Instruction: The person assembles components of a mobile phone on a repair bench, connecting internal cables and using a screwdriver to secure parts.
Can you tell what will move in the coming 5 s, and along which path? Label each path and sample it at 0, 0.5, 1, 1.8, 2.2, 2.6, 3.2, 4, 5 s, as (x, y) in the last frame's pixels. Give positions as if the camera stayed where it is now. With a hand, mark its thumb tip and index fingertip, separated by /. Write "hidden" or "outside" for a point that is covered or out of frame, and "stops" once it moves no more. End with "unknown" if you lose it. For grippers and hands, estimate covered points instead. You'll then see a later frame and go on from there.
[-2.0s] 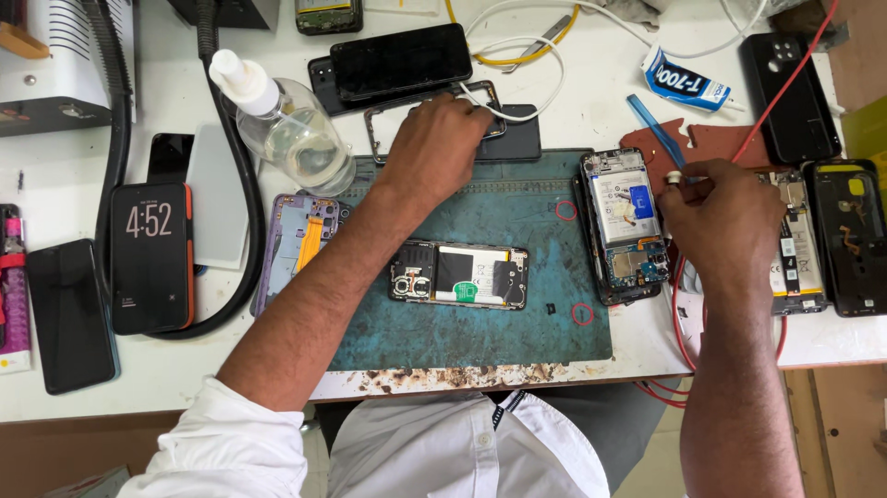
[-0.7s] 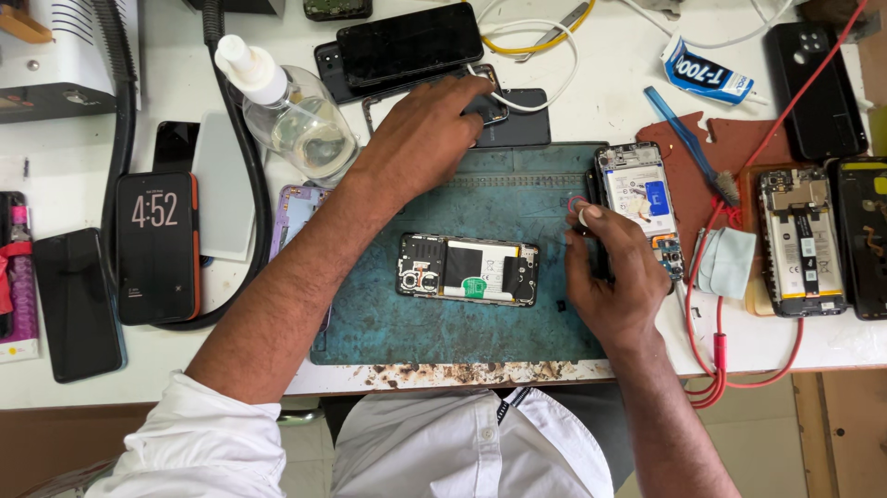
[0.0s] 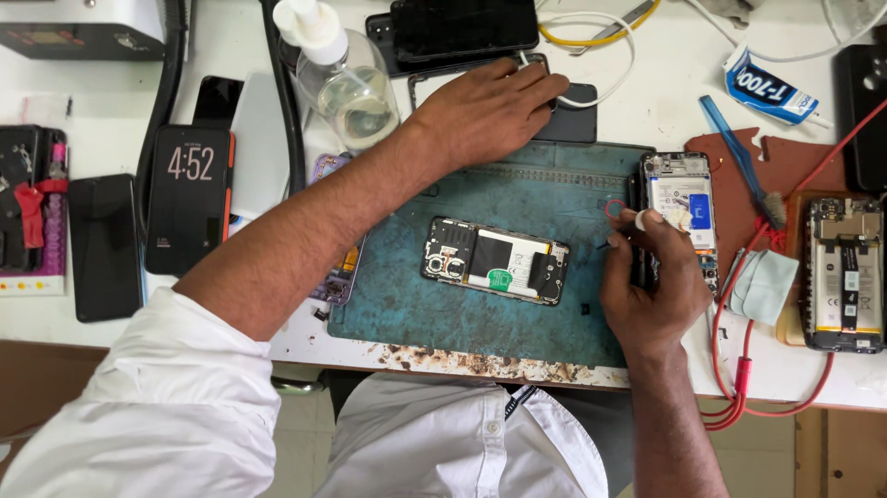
black screwdriver with cream cap: (646, 235) (649, 227) (553, 237) (368, 173) (350, 185) (346, 194) (487, 179) (542, 231) (542, 231)
thin hollow phone frame: (478, 91) (478, 91) (478, 91) (478, 91) (478, 91) (478, 91) (478, 91) (476, 115) (482, 131)
dark phone back cover with blue camera surround: (552, 115) (552, 115) (552, 115) (552, 115) (552, 115) (552, 115) (552, 115) (552, 115) (531, 131)
left hand: (524, 123)/(523, 115) (503, 220)/(477, 210) (491, 242)/(457, 239) (459, 231)/(444, 229) (457, 234)/(440, 235) (456, 232)/(438, 235) (465, 230)/(471, 197) (454, 155)/(455, 149) (457, 182)/(465, 164)
right hand: (625, 233)/(650, 218) (662, 234)/(760, 243) (602, 249)/(695, 270) (496, 209)/(532, 177) (483, 223)/(509, 204) (487, 224)/(521, 209) (547, 163)/(608, 132) (573, 189)/(596, 152) (577, 206)/(574, 154)

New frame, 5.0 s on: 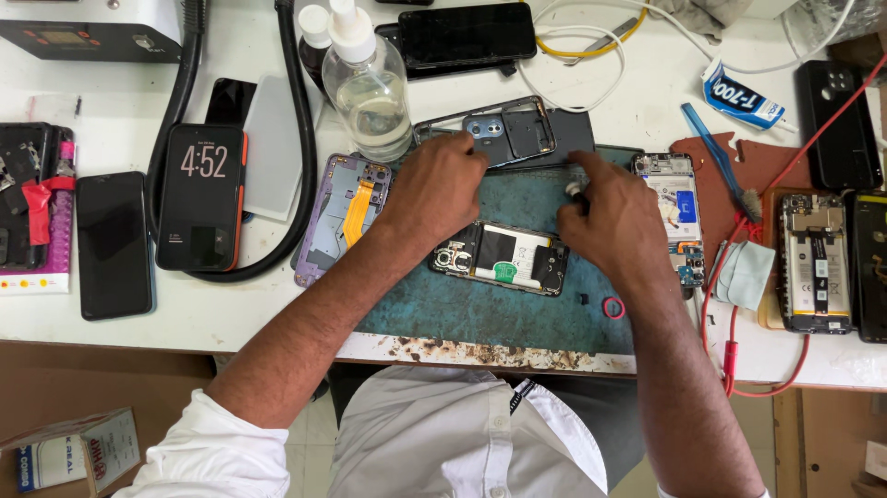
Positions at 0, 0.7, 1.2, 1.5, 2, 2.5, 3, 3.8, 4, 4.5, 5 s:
thin hollow phone frame: (485, 138) (496, 117) (553, 73) (482, 150) (512, 191) (510, 226) (496, 257) (493, 253) (495, 252) (497, 254) (491, 236)
left hand: (462, 185)/(470, 168) (461, 154)/(468, 143) (500, 135)/(506, 120) (476, 223)/(475, 216) (513, 253)/(514, 245) (437, 223)/(401, 152) (440, 290)/(459, 209) (440, 290)/(463, 208) (442, 290)/(460, 203) (446, 292)/(466, 212) (450, 274)/(471, 224)
right hand: (576, 207)/(573, 159) (583, 213)/(572, 162) (590, 225)/(591, 167) (549, 260)/(586, 178) (536, 273)/(572, 197) (546, 287)/(566, 206) (552, 307)/(547, 226) (548, 306)/(544, 230) (546, 309)/(544, 231) (545, 309)/(537, 228) (497, 270)/(493, 238)

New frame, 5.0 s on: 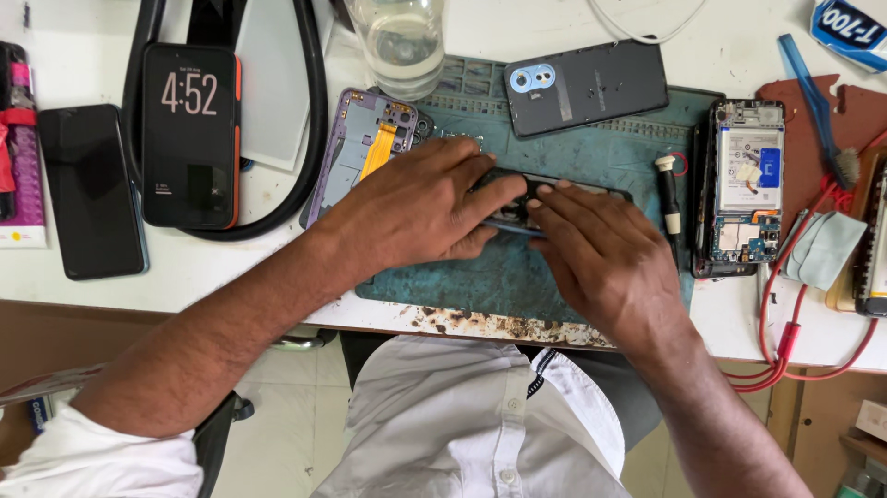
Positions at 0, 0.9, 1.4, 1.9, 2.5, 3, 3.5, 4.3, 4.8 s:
open phone with green battery sticker: (538, 205) (539, 193) (531, 192) (603, 229) (623, 193) (634, 193) (635, 194) (584, 203) (580, 196)
thin hollow phone frame: (538, 205) (540, 195) (531, 196) (607, 234) (630, 194) (640, 194) (640, 192) (588, 203) (584, 194)
left hand: (480, 240)/(511, 185) (520, 209)/(531, 186) (522, 228)/(529, 170) (574, 243)/(582, 207) (609, 209)/(635, 170) (610, 210)/(634, 169) (598, 197)/(612, 161) (570, 216)/(562, 202) (568, 203)/(569, 169)
right hand: (537, 242)/(538, 206) (564, 204)/(558, 186) (565, 205)/(562, 192) (609, 246)/(658, 199) (622, 200)/(655, 169) (657, 203)/(678, 175) (676, 202)/(696, 177) (596, 214)/(610, 191) (600, 206)/(611, 190)

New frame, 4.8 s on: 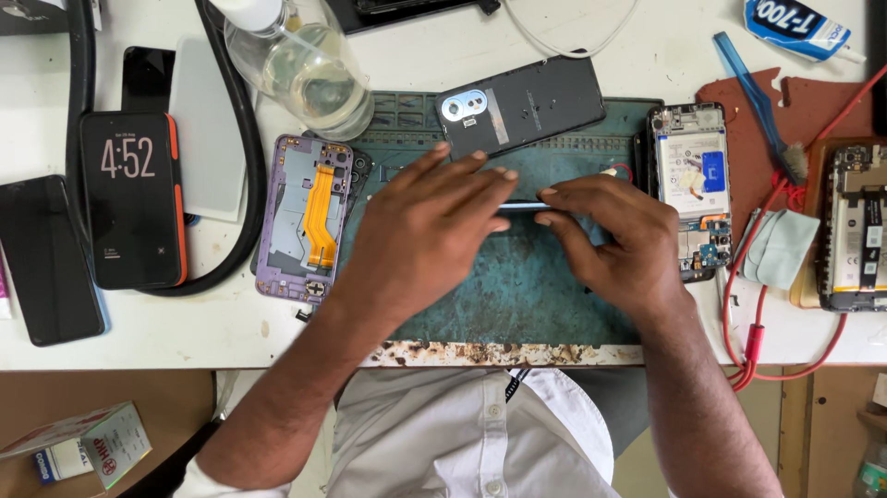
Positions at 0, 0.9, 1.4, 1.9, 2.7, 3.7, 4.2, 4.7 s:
open phone with green battery sticker: (524, 206) (445, 180) (406, 202) (373, 207) (493, 192) (323, 211) (385, 233) (460, 245)
thin hollow phone frame: (524, 206) (445, 180) (406, 202) (373, 207) (494, 197) (323, 211) (385, 233) (460, 245)
left hand: (506, 218)/(502, 184) (455, 228)/(447, 196) (448, 229)/(442, 215) (437, 224)/(429, 201) (493, 237)/(484, 182) (320, 239)/(348, 212) (398, 254)/(403, 246) (451, 301)/(435, 298)
right hand: (545, 214)/(552, 199) (498, 221)/(500, 201) (485, 226)/(473, 224) (469, 221)/(455, 208) (578, 204)/(589, 188) (419, 370)/(424, 250) (496, 299)/(532, 174) (491, 316)/(508, 205)

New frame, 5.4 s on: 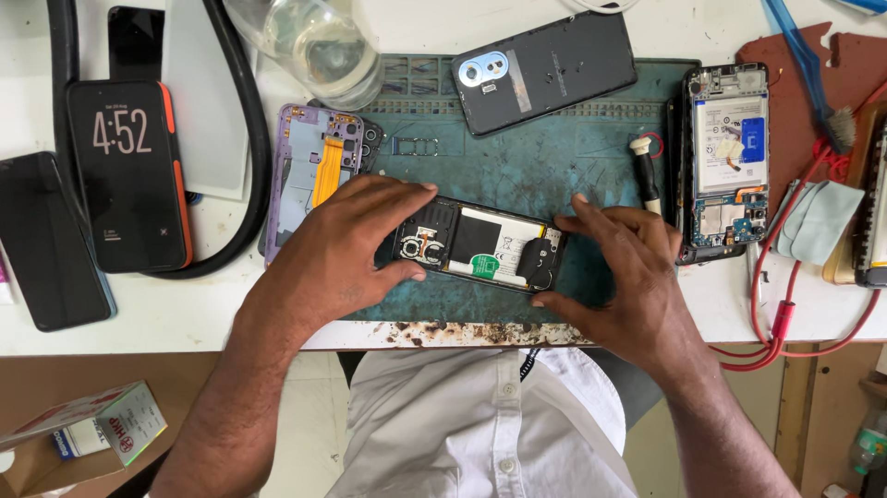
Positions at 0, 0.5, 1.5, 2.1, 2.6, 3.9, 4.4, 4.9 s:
black screwdriver with cream cap: (647, 184) (647, 184) (682, 175) (689, 130) (680, 226) (501, 193) (470, 188) (476, 189)
open phone with green battery sticker: (478, 243) (511, 230) stops
thin hollow phone frame: (478, 243) (511, 230) stops
left hand: (423, 281)/(432, 192) (489, 286)/(508, 198) (465, 273)/(452, 157) (486, 161)/(477, 155) (501, 222)/(475, 214) (444, 208)/(447, 212) (446, 209)/(444, 205) (459, 208)/(448, 155)
right hand: (539, 306)/(577, 194) (534, 312)/(574, 202) (670, 171)/(718, 138) (694, 121)/(758, 111) (686, 213)/(811, 224) (501, 196)/(548, 177) (465, 204)/(512, 179) (485, 199)/(523, 173)

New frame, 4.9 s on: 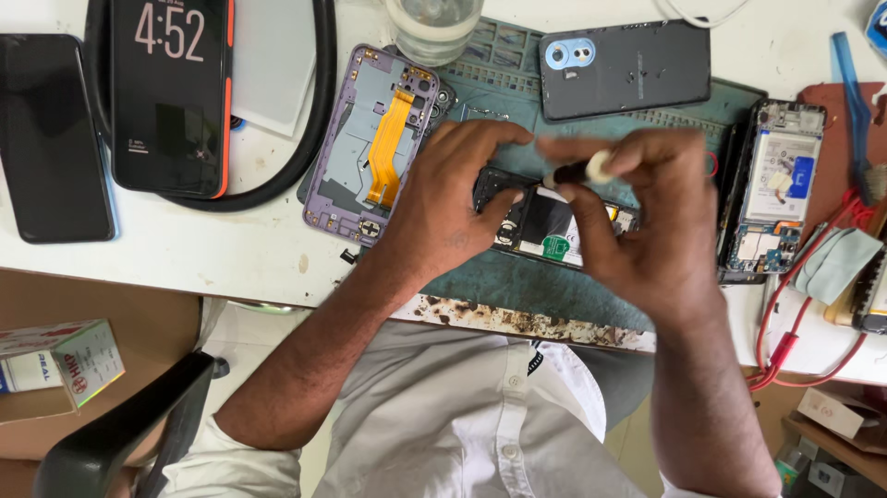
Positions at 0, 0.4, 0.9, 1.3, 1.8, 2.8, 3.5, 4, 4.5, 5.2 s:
black screwdriver with cream cap: (572, 173) (567, 168) (591, 168) (815, 207) (819, 209) (824, 216) (860, 258) (733, 275) (739, 278) (583, 197)
left hand: (516, 195)/(526, 137) (480, 147)/(513, 111) (491, 135)/(507, 117) (620, 104)/(622, 92) (628, 74)/(625, 60) (636, 63)/(635, 52) (639, 202)/(636, 178) (583, 229)/(583, 208) (584, 233)/(584, 211) (510, 204)/(529, 197)
right hand: (566, 187)/(620, 164) (555, 170)/(607, 155) (560, 186)/(640, 166) (796, 196)/outside (798, 194)/(884, 226) (804, 202)/outside (840, 241)/outside (703, 260)/(869, 295) (700, 265)/(884, 307) (574, 207)/(633, 188)

